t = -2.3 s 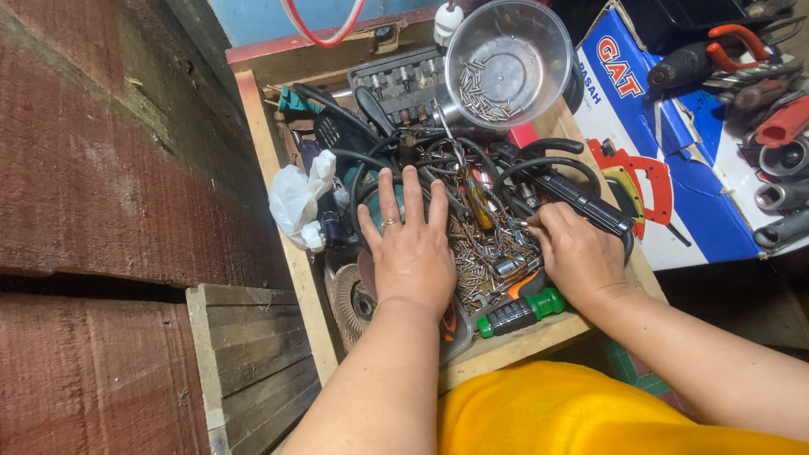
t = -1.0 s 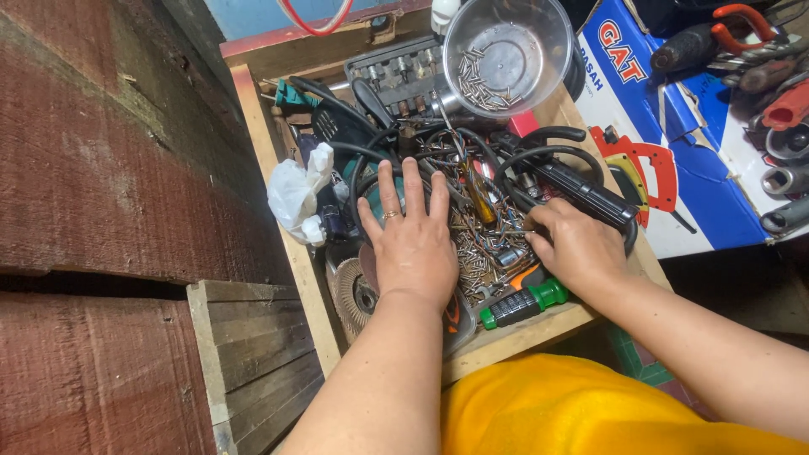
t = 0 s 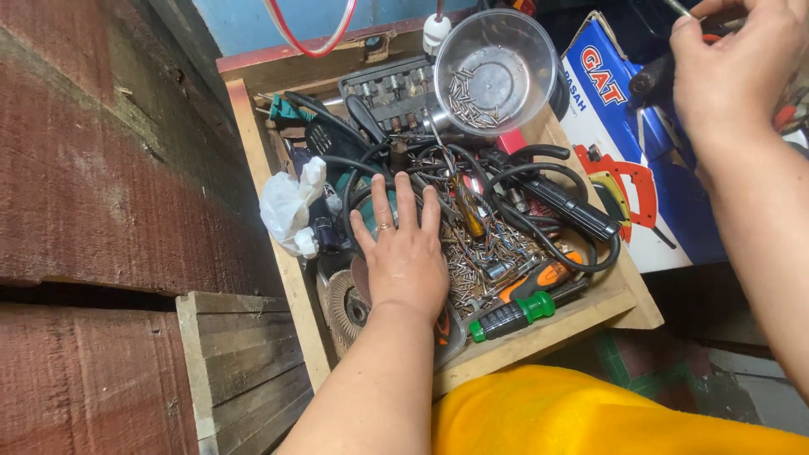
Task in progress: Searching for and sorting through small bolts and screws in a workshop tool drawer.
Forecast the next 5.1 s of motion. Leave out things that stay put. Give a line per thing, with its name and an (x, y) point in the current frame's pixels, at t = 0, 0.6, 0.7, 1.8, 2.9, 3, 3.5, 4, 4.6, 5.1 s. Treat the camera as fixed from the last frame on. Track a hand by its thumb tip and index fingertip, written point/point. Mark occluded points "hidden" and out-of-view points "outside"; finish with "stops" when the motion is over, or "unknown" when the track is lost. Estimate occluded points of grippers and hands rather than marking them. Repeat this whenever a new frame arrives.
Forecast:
right hand: (697, 42)/(701, 32) (682, 53)/(674, 48) (648, 70)/(642, 67) (483, 250)/(472, 232) (477, 246)/(478, 233) (477, 246)/(478, 233) (483, 250)/(492, 244) (494, 245)/(504, 238) (502, 257)/(507, 249) (496, 245)/(498, 240)

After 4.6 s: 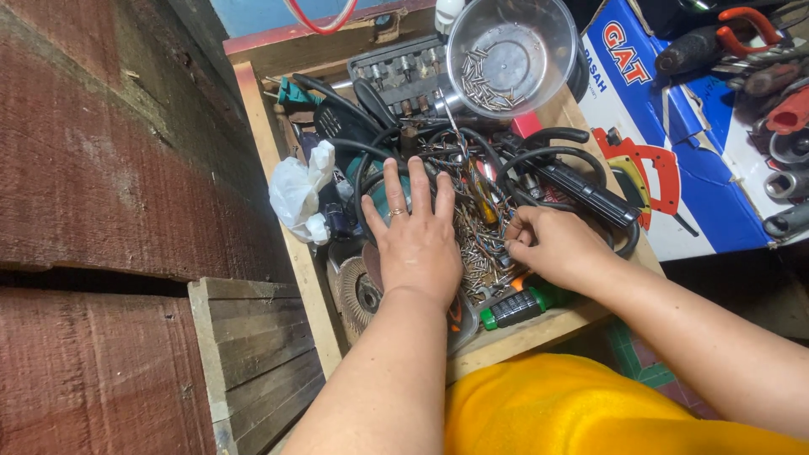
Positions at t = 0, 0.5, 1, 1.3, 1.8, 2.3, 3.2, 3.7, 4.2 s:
long brass-colored bolt: hidden hidden (504, 226) (520, 221) (514, 229) (545, 223) (533, 243) (529, 244) (555, 230)
left hand: (441, 229)/(441, 174) (441, 230)/(442, 173) (438, 243)/(436, 175) (430, 246)/(430, 171) (436, 263)/(432, 184) (438, 259)/(434, 183) (435, 257)/(434, 192) (438, 256)/(434, 188) (445, 264)/(436, 195)
right hand: (512, 248)/(517, 240) (506, 236)/(508, 230) (519, 217)/(522, 217) (530, 233)/(531, 231) (539, 241)/(534, 236) (568, 231)/(556, 228) (541, 264)/(542, 226) (537, 264)/(539, 247) (559, 244)/(563, 240)

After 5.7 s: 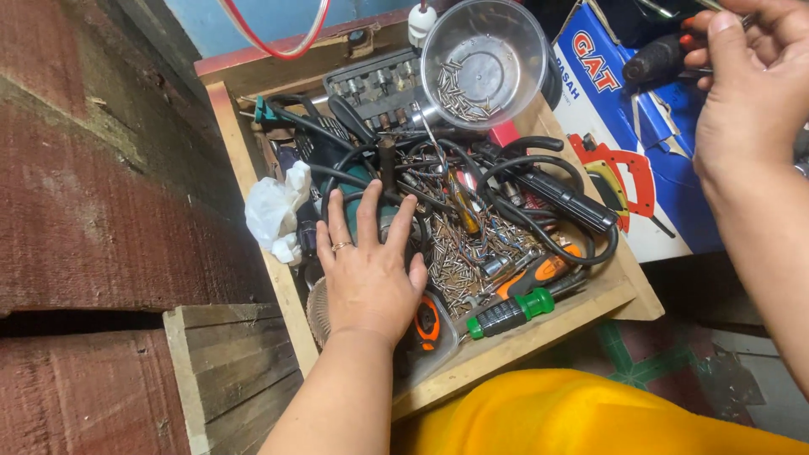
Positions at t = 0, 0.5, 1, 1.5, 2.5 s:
right hand: (725, 32)/(726, 13) (705, 39)/(697, 26) (689, 109)/(674, 98) (684, 37)/(682, 42) (550, 173)/(535, 172)

